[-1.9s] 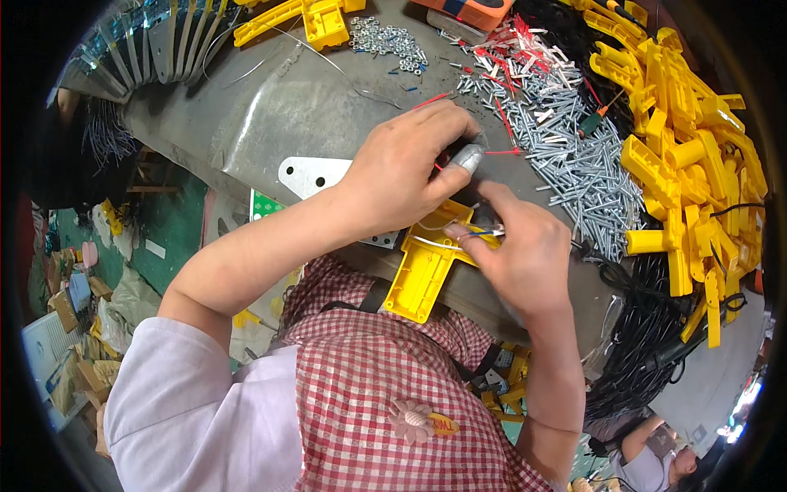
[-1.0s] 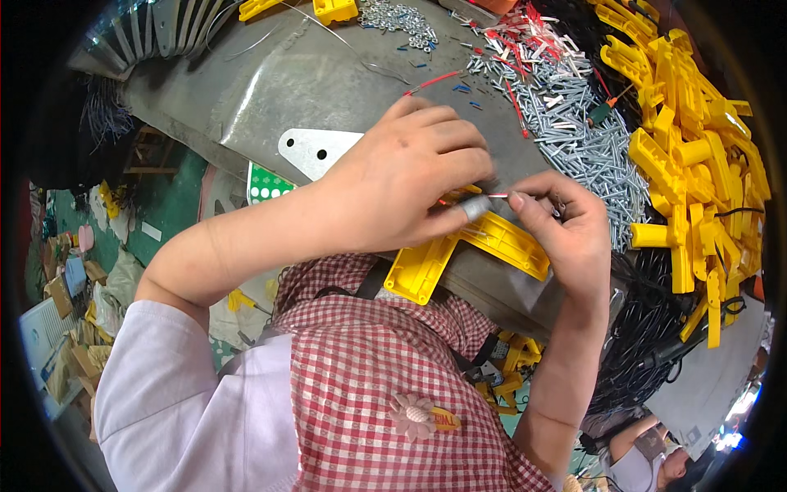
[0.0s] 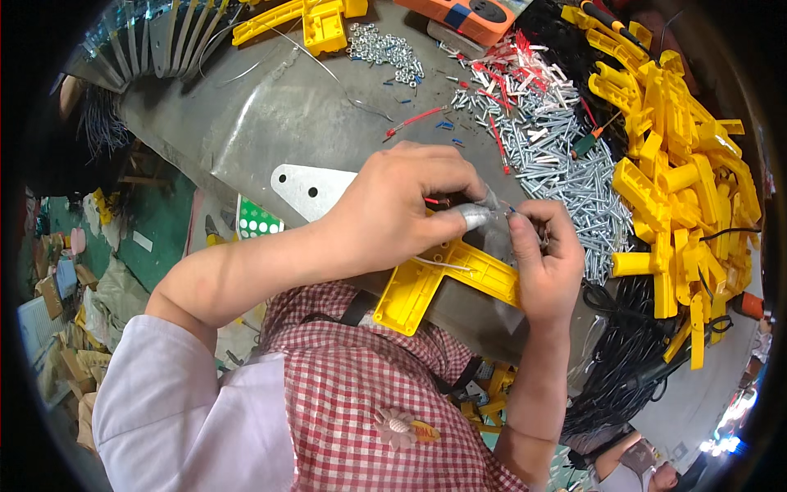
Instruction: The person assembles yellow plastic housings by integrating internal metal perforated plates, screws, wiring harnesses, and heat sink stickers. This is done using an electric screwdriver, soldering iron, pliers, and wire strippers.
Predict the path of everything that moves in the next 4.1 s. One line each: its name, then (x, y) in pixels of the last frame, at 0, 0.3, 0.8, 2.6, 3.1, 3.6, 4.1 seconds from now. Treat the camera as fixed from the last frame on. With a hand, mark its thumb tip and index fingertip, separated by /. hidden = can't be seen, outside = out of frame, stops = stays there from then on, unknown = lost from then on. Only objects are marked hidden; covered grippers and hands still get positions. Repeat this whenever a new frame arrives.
perforated metal heating plate with wires: (330, 199) (326, 194) (334, 202) (332, 174) (339, 180) (354, 186) (353, 186)
black power cord: hidden hidden hidden (601, 297) (572, 279) (596, 298) (601, 297)
left hand: (461, 215)/(466, 195) (467, 206)/(470, 181) (464, 219)/(489, 189) (432, 226)/(459, 187) (442, 222)/(457, 201) (455, 237)/(484, 219) (462, 243)/(480, 229)
right hand: (509, 216)/(513, 216) (501, 221)/(504, 219) (498, 213)/(496, 210) (507, 189)/(505, 192) (488, 264)/(486, 243) (494, 245)/(505, 237) (514, 229)/(518, 223)

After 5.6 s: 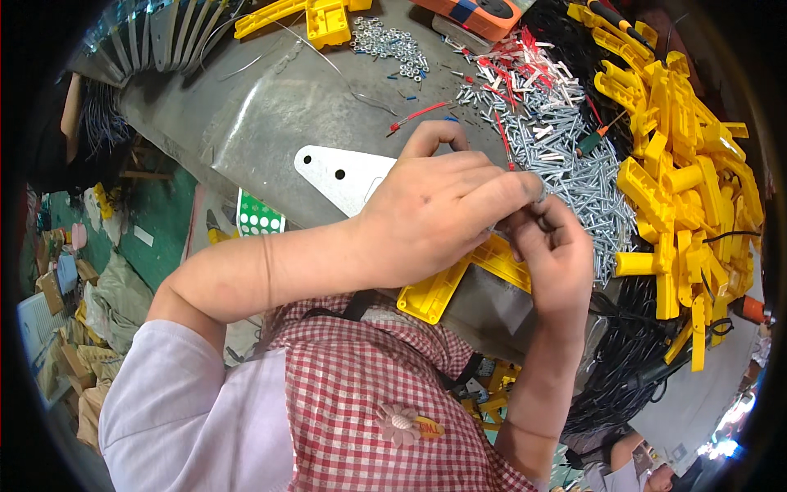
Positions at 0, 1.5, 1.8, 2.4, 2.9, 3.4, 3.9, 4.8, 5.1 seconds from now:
perforated metal heating plate with wires: (359, 184) (376, 205) stops
black power cord: (598, 301) hidden (570, 278) stops
black and yellow soldering iron: (619, 23) (619, 23) (619, 23) (635, 142) (616, 130) (616, 133) (611, 145) (669, 110) (657, 46)
looped solder wire: (295, 37) hidden (295, 43) (331, 107) (328, 108) (325, 109) (340, 118) (282, 47) (288, 111)
left hand: (485, 213)/(526, 184) (365, 113)/(391, 88) (397, 122)/(427, 103) (478, 161)/(485, 138) unknown
right hand: (511, 220)/(508, 217) (530, 208)/(537, 190) (590, 37)/(605, 39) (673, 120)/(656, 123) (647, 113)/(634, 121) (652, 115)/(636, 123) (642, 123)/(627, 118) (687, 130)/(679, 127) (634, 40)/(646, 40)

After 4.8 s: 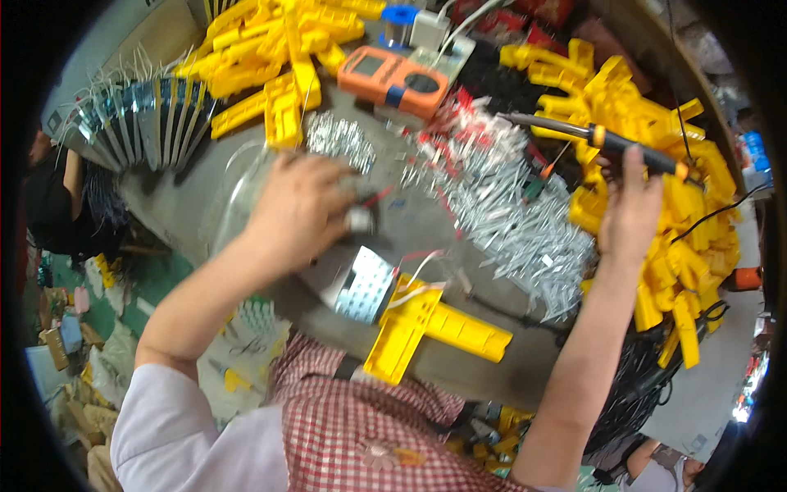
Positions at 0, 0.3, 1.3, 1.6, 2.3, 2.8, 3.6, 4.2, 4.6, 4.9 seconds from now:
yellow T-shaped housing base: (413, 312) (408, 325) (396, 313) (392, 318) (394, 315) (405, 320) (410, 316) (408, 320) stops
perforated metal heating plate with wires: (338, 273) (347, 290) (315, 246) (315, 251) (317, 251) (314, 252) (320, 253) stops
black power cord: (531, 322) (531, 322) (558, 359) (555, 346) (552, 345) (561, 347) (554, 346) stops
black and yellow soldering iron: (603, 138) (584, 64) (542, 84) stops
looped solder wire: (252, 160) (264, 218) stops
left hand: (357, 224)/(361, 197) (365, 333)/(395, 251) (402, 287)/(413, 262) (410, 286)/(414, 270) (407, 282)/(416, 265) (415, 319)/(423, 295) (406, 327)/(412, 315) (413, 323)/(409, 310) (408, 319)/(410, 305) (406, 322)/(410, 306)
right hand: (628, 148)/(622, 147) (563, 74)/(576, 67) (454, 300)/(454, 286) (454, 294)/(459, 286) (455, 293)/(460, 285) (459, 327)/(465, 309) (450, 316)/(455, 310) (440, 320)/(443, 307) (445, 322)/(451, 314) (438, 322)/(444, 316)

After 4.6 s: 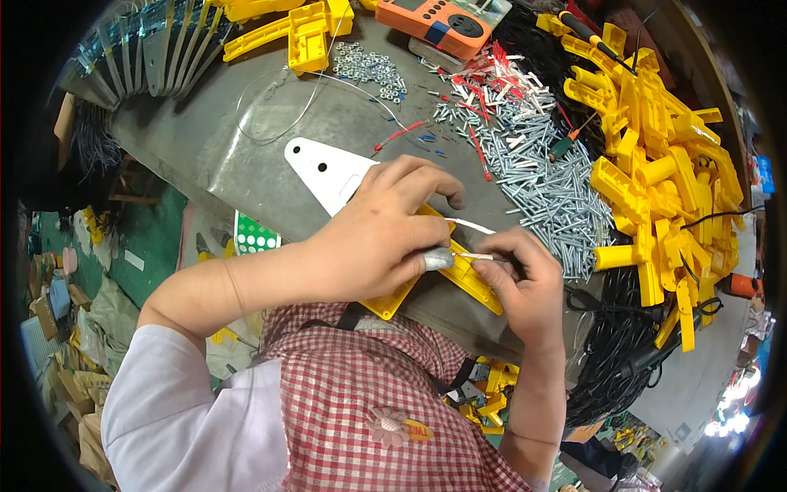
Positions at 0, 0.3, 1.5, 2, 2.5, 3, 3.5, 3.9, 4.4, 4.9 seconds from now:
yellow T-shaped housing base: (430, 256) (429, 259) (432, 244) (436, 247) (449, 241) (447, 244) (446, 248) (421, 238) (421, 223) (415, 234)
black power cord: (575, 300) (576, 299) (533, 257) hidden hidden hidden (534, 295) (491, 291) (526, 325) (511, 289)
green and orange screwdriver: (564, 145) (564, 145) (572, 294) (564, 271) (531, 253) (557, 183) (569, 140) stops
left hand: (433, 257)/(437, 240) (428, 261)/(437, 241) (399, 283)/(427, 256) (405, 289)/(428, 264) (400, 271)/(432, 234) (547, 274)/(553, 208) (445, 273)/(487, 205) (398, 285)/(442, 263) (413, 287)/(449, 258) (379, 299)/(400, 274)
right hand: (471, 263)/(478, 255) (464, 262)/(471, 257) (606, 284)/(553, 287) (604, 233)/(533, 264) (568, 200)/(500, 248) (530, 183)/(488, 224) (529, 304)/(546, 282) (502, 304)/(510, 285) (456, 270)/(454, 254) (429, 241)/(423, 214)

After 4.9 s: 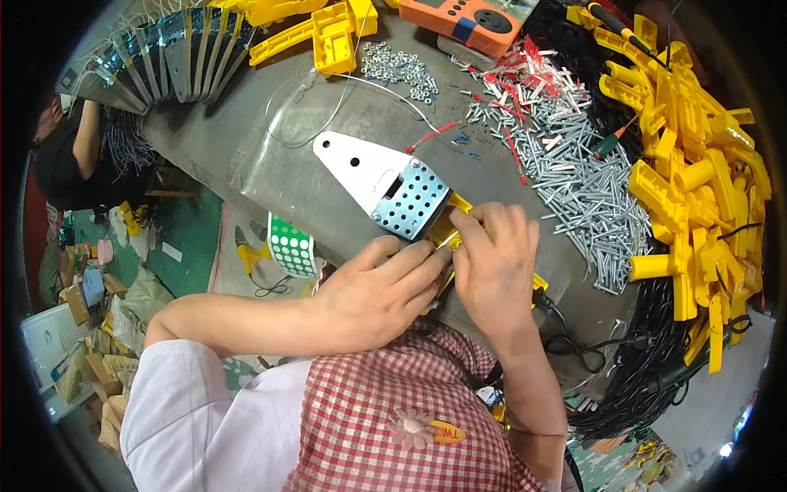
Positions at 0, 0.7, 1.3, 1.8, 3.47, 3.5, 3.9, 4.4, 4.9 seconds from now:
perforated metal heating plate with wires: (381, 182) (385, 182) (385, 182) (385, 182) (385, 182) (385, 182) (385, 182) (350, 165) (371, 188)
yellow T-shaped housing cover: hidden hidden hidden hidden (641, 317) (640, 320) (570, 331) (443, 240) (455, 206)
left hand: (411, 304)/(433, 280) (395, 298)/(433, 264) (402, 300)/(432, 266) (401, 300)/(434, 269) (416, 294)/(441, 270) (416, 294)/(442, 270) (422, 291)/(444, 262) (439, 270)/(444, 201) (478, 273)/(513, 215)
right hand: (464, 248)/(459, 220) (706, 355)/(728, 346) (719, 233)/(727, 231) (654, 107)/(676, 110) (601, 325)/(618, 273) (599, 338)/(616, 280) (531, 331)/(555, 290) (491, 269)/(510, 222) (494, 258)/(516, 234)

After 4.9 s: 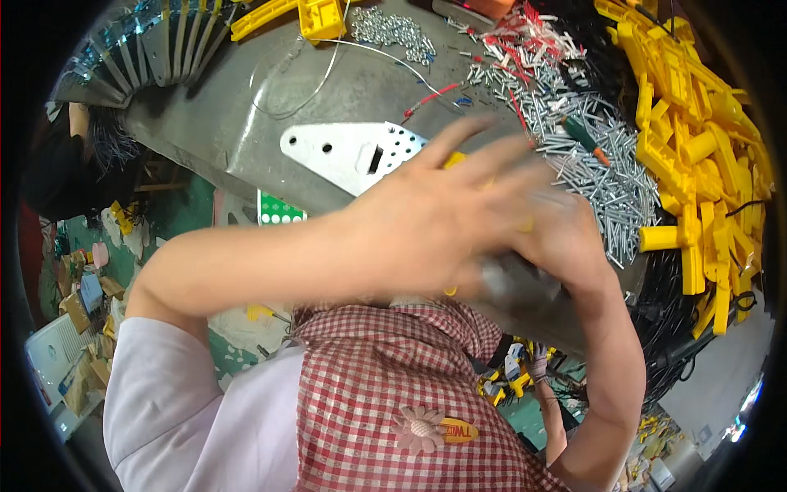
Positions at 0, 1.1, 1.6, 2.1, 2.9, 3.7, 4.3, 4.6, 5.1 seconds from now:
perforated metal heating plate with wires: (363, 155) (371, 151) (362, 160) (340, 153) (372, 163) (400, 158) (431, 154) (429, 156) (426, 148)
black power cord: (555, 266) (555, 266) (555, 266) (555, 266) (555, 266) (588, 240) (614, 307) (585, 248) (596, 254)
yellow T-shaped housing cover: (457, 166) (473, 193) (463, 194) (460, 214) (461, 196) (462, 220) (483, 199) (487, 189) (479, 222)
left hand: (484, 238)/(518, 175) (425, 240)/(435, 206) (398, 294)/(420, 273) (458, 244)/(475, 160) (456, 88)/(479, 68) (540, 195)/(569, 192) (516, 230)/(566, 213) (505, 237)/(565, 200) (577, 198)/(616, 166)
right hand: (497, 223)/(518, 197) (484, 76)/(484, 69) (462, 295)/(466, 280) (465, 155)/(475, 150) (574, 198)/(580, 179) (531, 257)/(549, 234) (557, 256)/(575, 244) (603, 241)/(613, 244) (641, 205)/(638, 199)

